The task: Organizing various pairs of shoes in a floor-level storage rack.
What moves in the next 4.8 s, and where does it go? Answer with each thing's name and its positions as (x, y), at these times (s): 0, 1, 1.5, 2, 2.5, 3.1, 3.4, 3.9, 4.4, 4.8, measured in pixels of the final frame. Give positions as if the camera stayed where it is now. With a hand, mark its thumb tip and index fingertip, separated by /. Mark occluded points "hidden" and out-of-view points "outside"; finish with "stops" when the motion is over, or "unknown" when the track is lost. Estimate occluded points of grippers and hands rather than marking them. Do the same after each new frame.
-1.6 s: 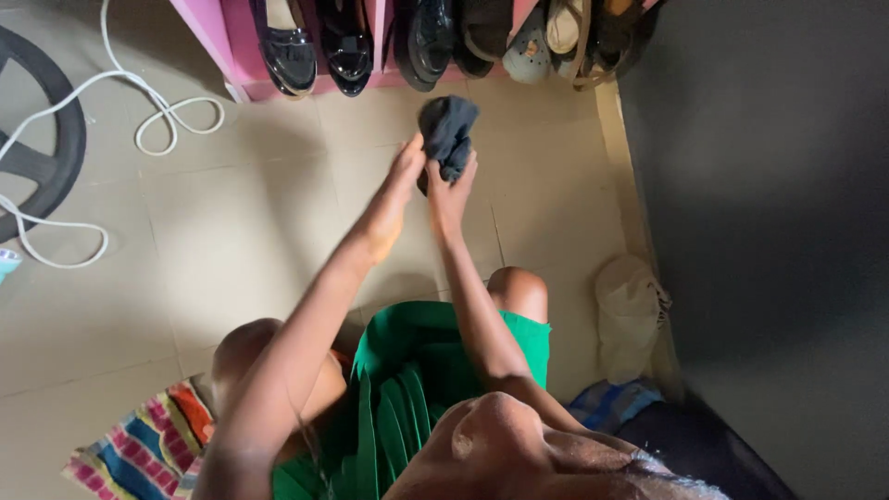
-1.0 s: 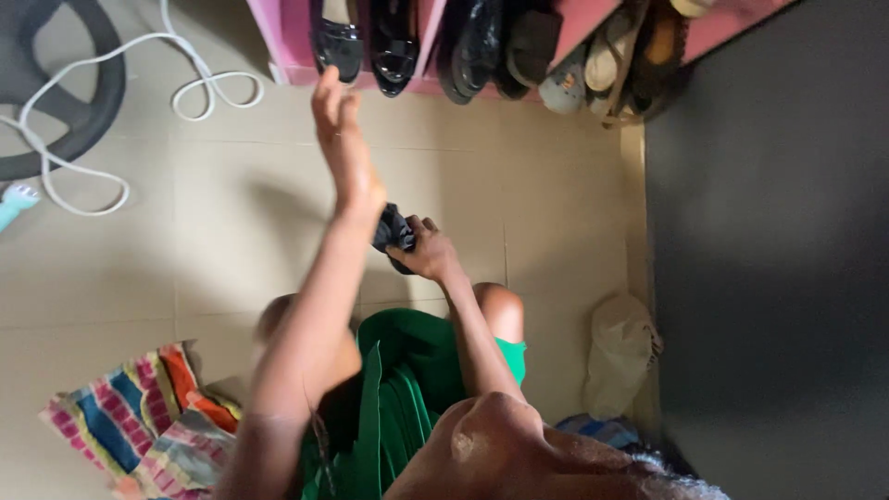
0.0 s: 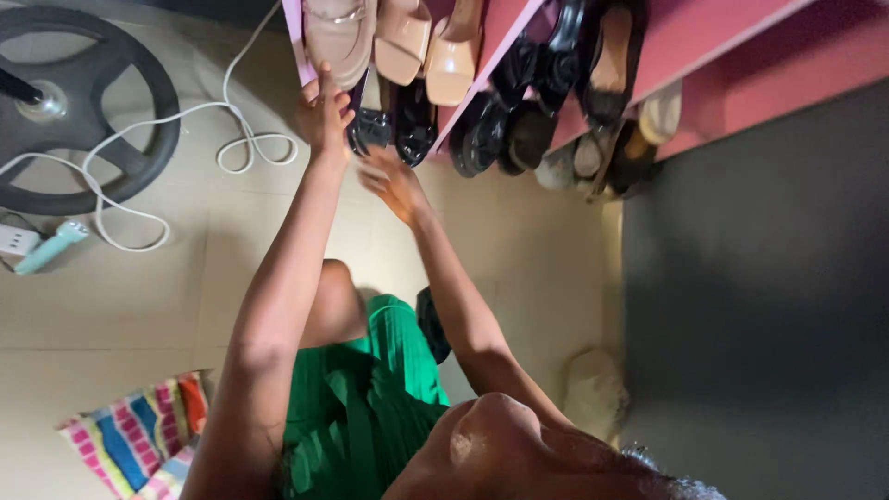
beige loafer: (338, 31) (362, 34) (414, 82) (445, 87) (400, 71) (375, 69) (381, 82) (368, 22) (366, 4) (361, 10)
beige loafer: hidden outside (367, 33) (344, 59) (351, 55) (338, 61) (340, 51) (330, 6) outside outside
left hand: (327, 70)/(331, 79) (352, 139)/(340, 134) (361, 86)/(358, 86) (337, 145)/(333, 141) (350, 159)/(341, 144) (349, 177)/(339, 158) (335, 167)/(341, 140) (347, 93)/(340, 76) (346, 66)/(340, 62) (326, 91)/(340, 98)
right hand: (388, 165)/(375, 154) (384, 114)/(390, 102) (412, 154)/(429, 130) (431, 159)/(454, 129) (394, 155)/(418, 124) (370, 141)/(395, 113) (368, 149)/(387, 123) (362, 78)/(384, 56) (355, 82)/(357, 84) (436, 113)/(423, 117)

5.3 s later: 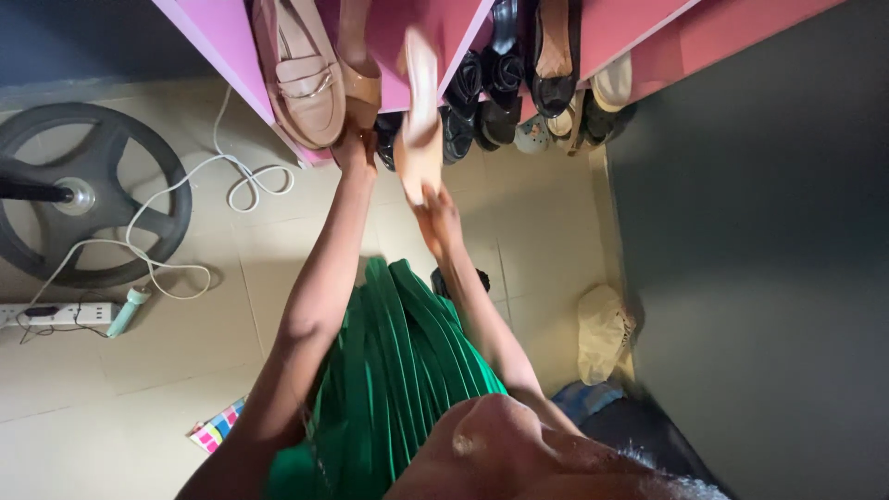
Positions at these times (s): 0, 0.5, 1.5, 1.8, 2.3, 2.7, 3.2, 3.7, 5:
glossy nude heeled mule: (357, 69) (407, 133) (365, 81) (361, 79) (362, 80) (359, 76) (347, 67) stops
glossy nude heeled mule: (420, 122) (497, 233) (438, 135) (411, 87) (409, 74) (409, 67) (398, 60) stops
left hand: (355, 114)/(351, 117) (394, 199)/(385, 190) (374, 136)/(366, 132) (373, 131)/(369, 130) (364, 129)/(362, 127) (362, 128)/(359, 127) (455, 116)/(457, 115) (457, 127)/(458, 125) (279, 134)/(278, 126)
right hand: (428, 185)/(423, 172) (488, 281)/(485, 268) (441, 199)/(439, 188) (418, 147)/(418, 135) (410, 120)/(411, 111) (421, 121)/(420, 114) (506, 101)/(515, 91) (549, 117)/(554, 117) (427, 112)/(398, 100)

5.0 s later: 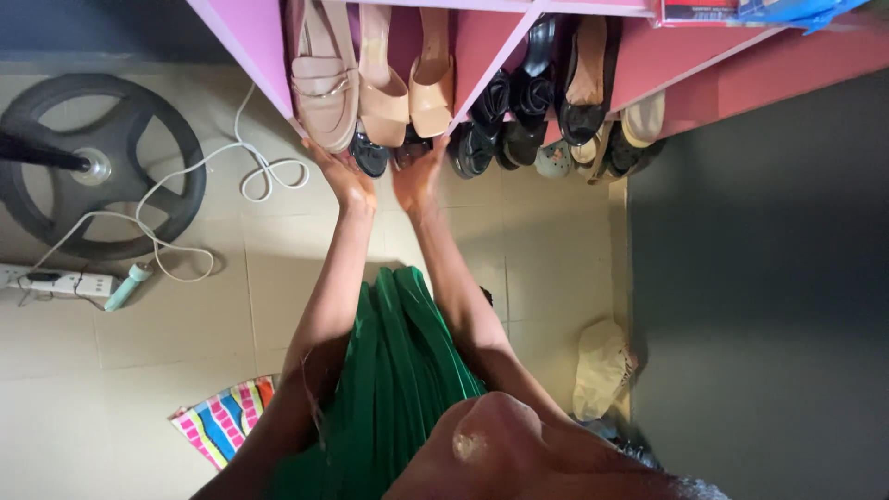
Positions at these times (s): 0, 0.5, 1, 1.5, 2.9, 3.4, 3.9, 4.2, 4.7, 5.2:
beige loafer: (324, 76) (324, 76) (324, 76) (324, 76) (316, 91) (359, 211) (425, 265) (431, 257) (409, 239) (412, 237)
beige loafer: (294, 69) (294, 69) (294, 69) (294, 69) (280, 95) (315, 189) (401, 248) (411, 245) (391, 229) (394, 231)
stacked black patent loafers: (369, 154) (369, 154) (369, 154) (369, 154) (369, 154) (347, 158) (324, 162) (324, 204) (330, 175) (334, 96)
left hand: (304, 145)/(304, 135) (309, 176)/(307, 172) (381, 151)/(371, 125) (362, 192)/(352, 187) (339, 203)/(331, 209) (335, 203)/(338, 200) (331, 180)/(330, 182) (323, 250)/(333, 244) (330, 243)/(334, 230) (346, 166)/(343, 159)
right hand: (451, 135)/(422, 121) (429, 157)/(424, 152) (446, 133)/(433, 116) (436, 190)/(447, 183) (328, 149)/(321, 141) (379, 283)/(374, 267) (431, 317)/(428, 307) (433, 303)/(429, 297) (420, 277)/(417, 275) (418, 280)/(415, 276)

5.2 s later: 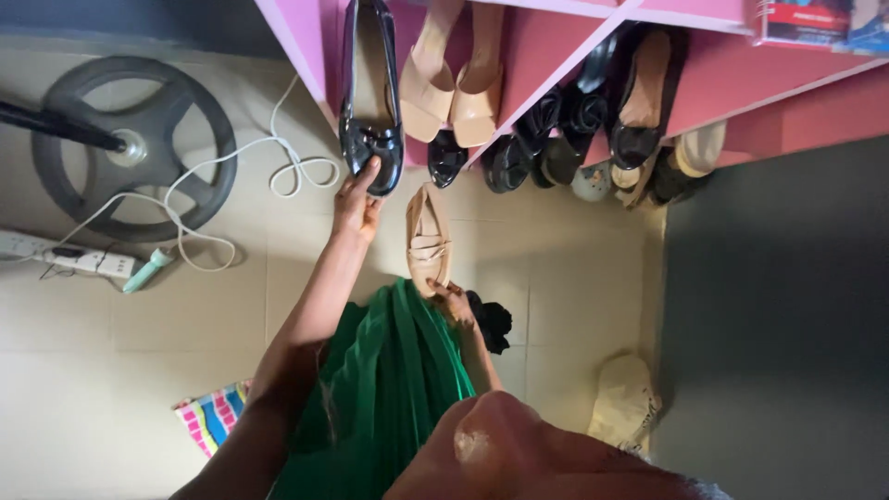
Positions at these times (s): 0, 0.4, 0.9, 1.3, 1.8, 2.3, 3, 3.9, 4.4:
beige loafer: (429, 242) (423, 245) (420, 237) (417, 220) (410, 205) (422, 188) (430, 199) (413, 159) (405, 154)
beige loafer: (413, 233) (407, 233) (402, 226) (398, 204) (386, 197) (382, 196) (386, 196) (377, 164) (377, 164)
stacked black patent loafers: (371, 97) (362, 74) (367, 77) (375, 91) stops
left hand: (374, 165)/(372, 158) (366, 126)/(361, 123) (372, 115)/(345, 108) (358, 202)/(348, 209) (380, 224)/(385, 213) (364, 183)/(370, 177) (375, 191)/(381, 192) (360, 242)/(363, 236) (356, 248)/(359, 242)
right hand: (431, 284)/(428, 280) (431, 288)/(425, 281) (423, 276)/(419, 271) (417, 265)/(412, 260) (408, 248)/(415, 230) (430, 219)/(437, 203) (435, 233)/(445, 218) (416, 165)/(429, 156) (400, 162)/(421, 172)

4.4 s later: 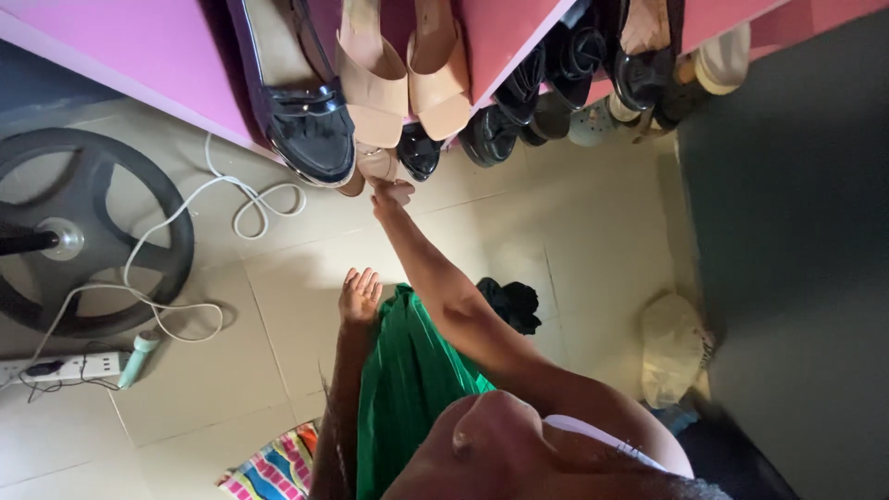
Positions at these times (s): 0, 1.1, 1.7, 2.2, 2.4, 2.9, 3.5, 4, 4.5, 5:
glossy nude heeled mule: (371, 76) (348, 101) (348, 107) (354, 107) (354, 107) (354, 107) (354, 107) (368, 105) (302, 120) (310, 128)
glossy nude heeled mule: (438, 69) (409, 99) (407, 100) (419, 99) (419, 99) (419, 99) (419, 99) (419, 99) (419, 99) (433, 105)
stacked black patent loafers: (296, 90) (296, 90) (296, 90) (296, 90) (296, 90) (279, 120) (351, 208) (494, 241) (518, 277) (516, 269)
left hand: (354, 276)/(356, 267) (355, 158)/(353, 153) (355, 159)/(353, 154) (340, 175)/(335, 172) (315, 188)/(305, 179) (290, 149)/(287, 141) (360, 255)/(356, 240) (360, 172)/(367, 172) (323, 161)/(324, 161) (411, 153)/(412, 168)
right hand: (377, 174)/(400, 179) (418, 147)/(412, 150) (408, 146)/(405, 154) (480, 164)/(478, 168) (437, 161)/(432, 160) (312, 159)/(329, 142) (367, 242)/(377, 190) (490, 281)/(497, 251) (510, 308)/(509, 294) (505, 300)/(505, 285)

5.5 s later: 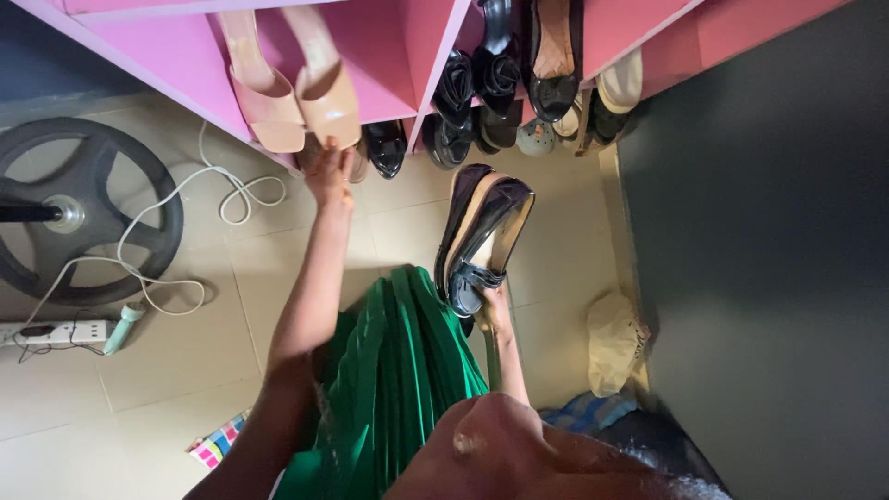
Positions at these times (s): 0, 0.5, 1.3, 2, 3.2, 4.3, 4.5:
glossy nude heeled mule: (324, 86) (305, 79) stops
stacked black patent loafers: (483, 240) (503, 246) (536, 252) (525, 255) (526, 253) (495, 103) (467, 62)
black rose sandal: (453, 83) (453, 83) (465, 105) (356, 92) (361, 69) stops
black rose sandal: (496, 61) (496, 61) (496, 61) (496, 61) (496, 61) (388, 228) (381, 223)
left hand: (337, 140)/(332, 140) (420, 142)/(425, 144) (460, 184)/(462, 190) (381, 163)/(382, 164) (473, 116)/(472, 116) (376, 290)/(376, 286) (377, 287)/(378, 284)
right hand: (475, 281)/(478, 267) (489, 288)/(494, 271) (515, 291)/(520, 276) (509, 295)/(516, 280) (505, 293)/(512, 277) (500, 161)/(501, 137) (476, 106)/(479, 88)

